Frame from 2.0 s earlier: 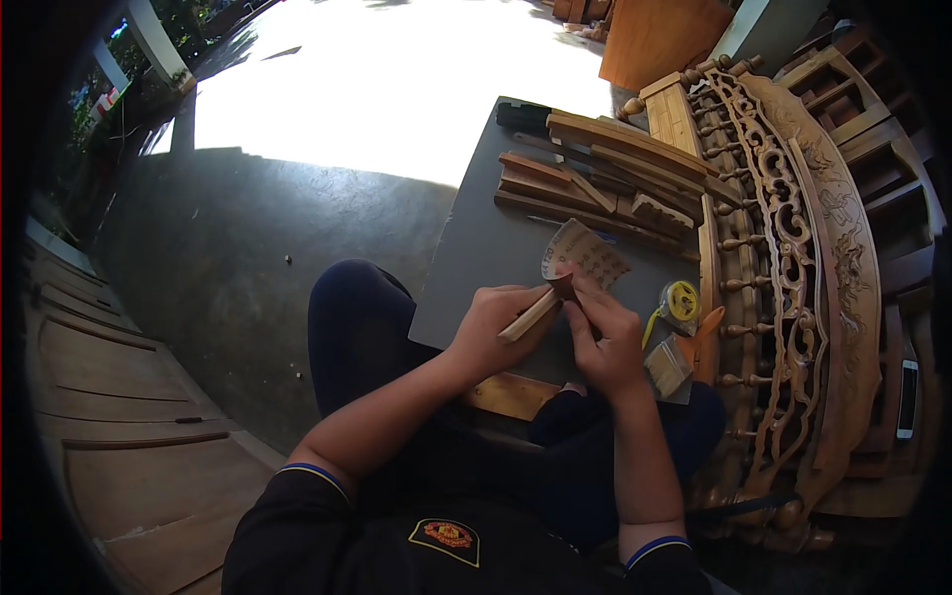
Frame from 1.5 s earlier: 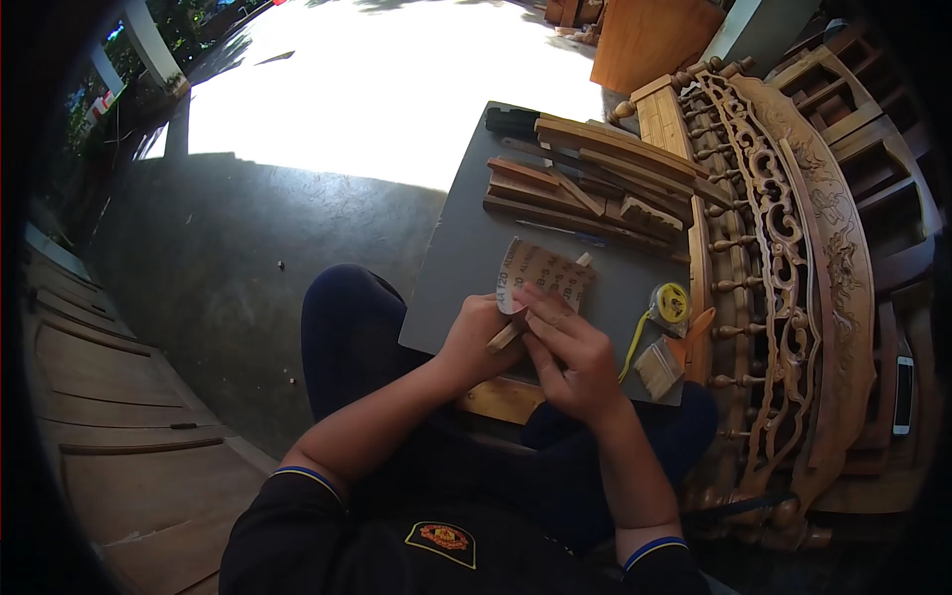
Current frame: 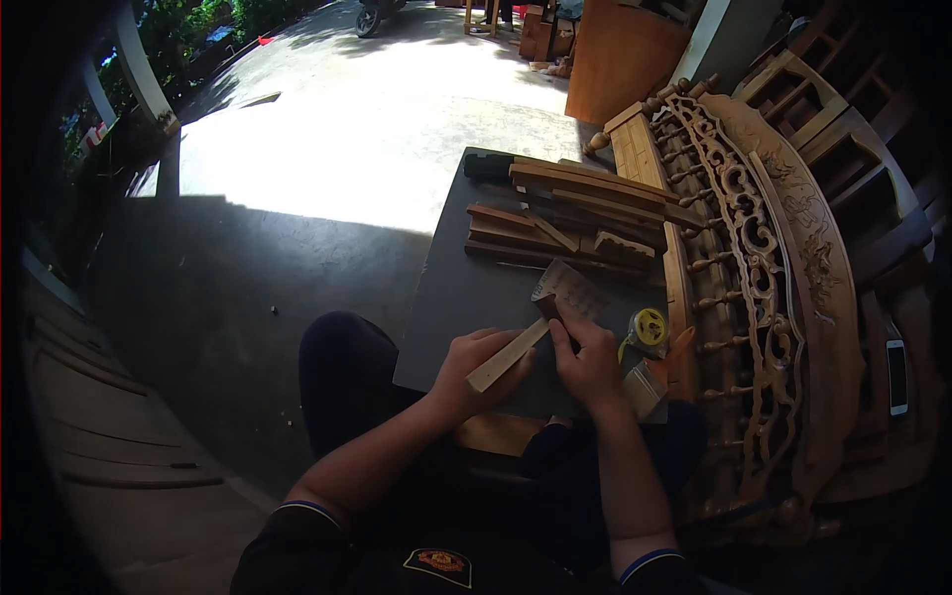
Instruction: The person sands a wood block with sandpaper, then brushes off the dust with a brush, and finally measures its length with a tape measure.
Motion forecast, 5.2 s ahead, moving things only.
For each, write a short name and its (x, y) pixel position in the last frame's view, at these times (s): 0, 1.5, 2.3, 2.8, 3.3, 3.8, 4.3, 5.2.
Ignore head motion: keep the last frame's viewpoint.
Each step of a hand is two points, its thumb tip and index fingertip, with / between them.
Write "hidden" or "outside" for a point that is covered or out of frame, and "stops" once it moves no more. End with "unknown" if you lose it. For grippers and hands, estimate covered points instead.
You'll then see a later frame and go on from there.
curled sandpaper sheet: (567, 296) (507, 343) (541, 310) (563, 299) (583, 293) (544, 313) (539, 310) (554, 290)
left hand: (531, 353)/(530, 338) (528, 372)/(523, 348) (536, 361)/(532, 347) (533, 352)/(525, 342) (529, 351)/(531, 335) (526, 355)/(530, 332) stops
right hand: (554, 323)/(554, 307) (521, 388)/(506, 366) (542, 357)/(531, 331) (557, 332)/(554, 314) (573, 323)/(575, 304) (538, 358)/(533, 328) (538, 352)/(530, 327) (544, 339)/(541, 315)

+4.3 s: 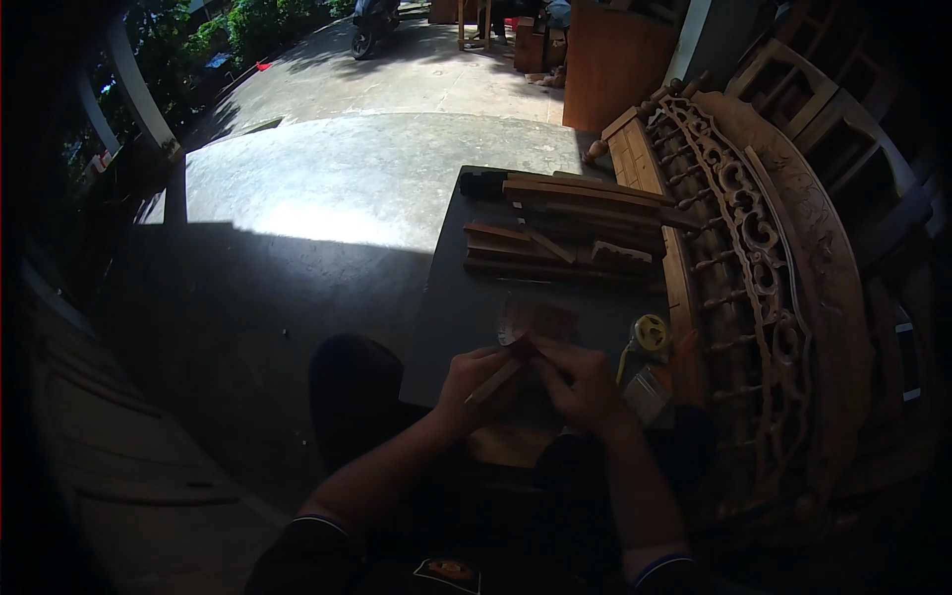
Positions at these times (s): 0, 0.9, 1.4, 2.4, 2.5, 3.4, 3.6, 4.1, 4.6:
curled sandpaper sheet: (535, 323) (551, 302) (514, 338) (527, 324) (566, 296) (531, 311) (483, 381) (528, 331) (469, 376)
right hand: (536, 364)/(527, 340) (543, 350)/(538, 327) (504, 392)/(495, 364) (523, 359)/(519, 333) (548, 332)/(547, 311) (518, 363)/(515, 337) (512, 421)/(496, 396) (526, 375)/(518, 349) (480, 434)/(469, 410)

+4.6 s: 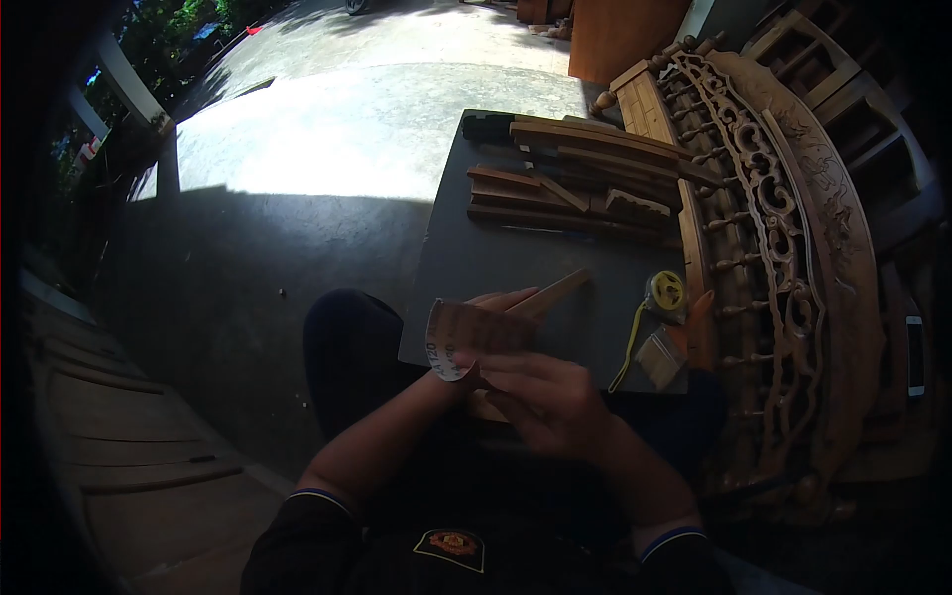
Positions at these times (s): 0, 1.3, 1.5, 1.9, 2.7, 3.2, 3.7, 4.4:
light wooden strip: (533, 306) (513, 288) (510, 289) (509, 287) (517, 283) stops
curled sandpaper sheet: (476, 336) (609, 255) stops
orange-handled paintbrush: (674, 345) (689, 324) (587, 307) (584, 284) (563, 321) (582, 293) (574, 293) (601, 257)
left hand: (535, 327)/(534, 299) (523, 300)/(518, 263) (525, 307)/(512, 258) (520, 312)/(510, 260) (524, 313)/(514, 266) (523, 310)/(512, 263) (522, 304)/(518, 270) (525, 305)/(521, 270)
right hand: (489, 402)/(476, 375) (741, 275)/(730, 283) (669, 271)/(643, 287) (595, 294)/(605, 293) (582, 323)/(596, 323) (587, 299)/(603, 308) (589, 297)/(599, 299) (607, 266)/(611, 261)

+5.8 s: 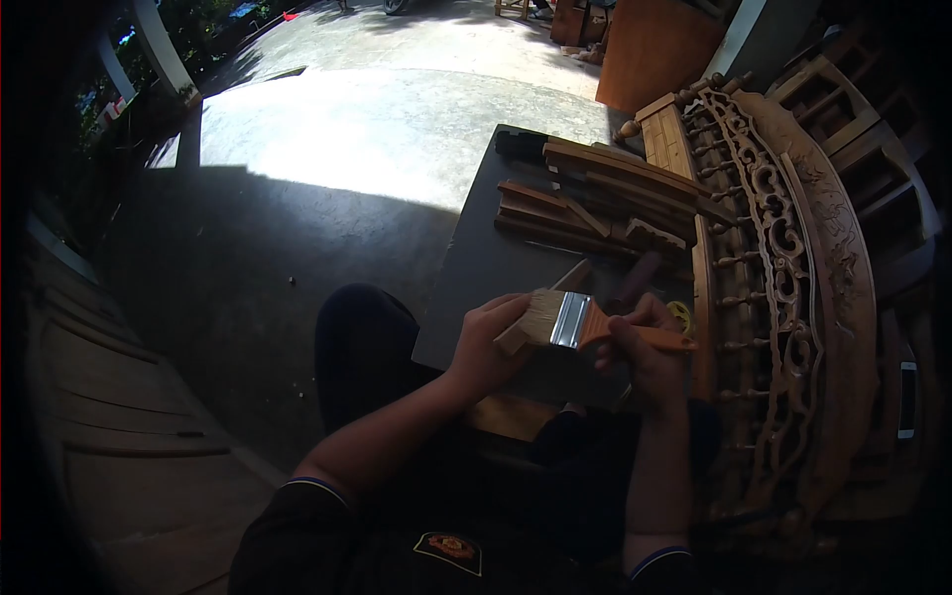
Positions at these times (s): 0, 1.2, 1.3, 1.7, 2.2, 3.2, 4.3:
orange-handled paintbrush: (592, 324) (598, 319) (620, 295) (609, 303) (614, 306) (626, 291) (590, 334)
right hand: (617, 313)/(629, 321) (626, 298)/(629, 313) (633, 288)/(636, 304) (629, 290)/(634, 306) (623, 300)/(633, 313) (623, 292)/(633, 295) (613, 318)/(624, 333)

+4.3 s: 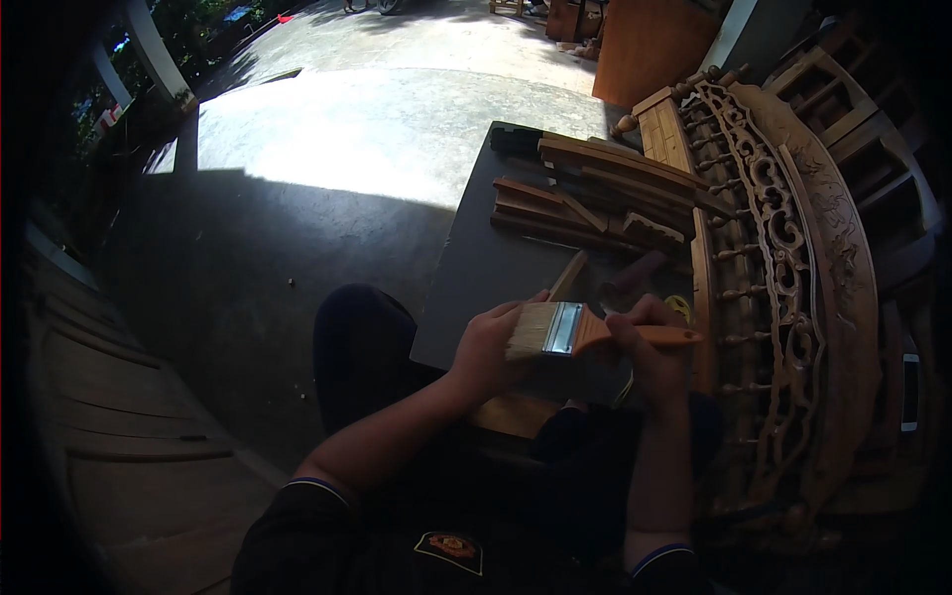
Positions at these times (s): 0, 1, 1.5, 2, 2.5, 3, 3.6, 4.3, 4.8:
orange-handled paintbrush: (588, 330) (620, 284) (610, 298) (631, 281) (601, 302) (610, 297) (604, 298) (630, 280) (591, 309)
right hand: (610, 313)/(622, 328) (623, 286)/(631, 282) (641, 285)/(632, 291) (654, 282)/(645, 290) (637, 296)/(628, 299) (636, 290)/(629, 292) (632, 295)/(628, 294) (639, 287)/(643, 282) (611, 319)/(616, 310)

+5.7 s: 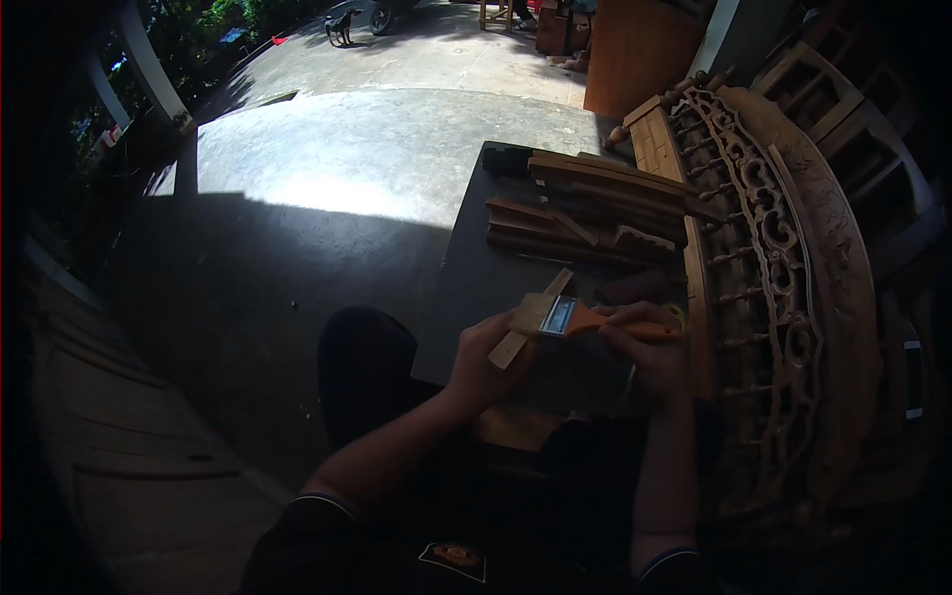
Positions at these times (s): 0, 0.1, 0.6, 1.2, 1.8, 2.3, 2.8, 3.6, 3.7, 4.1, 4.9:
orange-handled paintbrush: (582, 318) (589, 312) (589, 314) (587, 323) (595, 328) (621, 301) (577, 360) (576, 335) (600, 312) (583, 352) (619, 289)
left hand: (539, 341)/(533, 303) (540, 345)/(534, 302) (537, 345)/(533, 302) (534, 343)/(530, 303) (542, 341)/(537, 307) (544, 346)/(539, 306) (545, 349)/(539, 309) (544, 350)/(540, 322) (542, 353)/(538, 322) (541, 352)/(538, 309) (529, 341)/(534, 299)
right hand: (603, 328)/(609, 321) (606, 327)/(612, 320) (605, 337)/(613, 327) (603, 341)/(613, 332) (615, 344)/(626, 337) (649, 300)/(654, 301) (600, 356)/(615, 346) (598, 348)/(615, 339) (611, 329)/(628, 325) (605, 366)/(620, 350) (636, 308)/(644, 305)

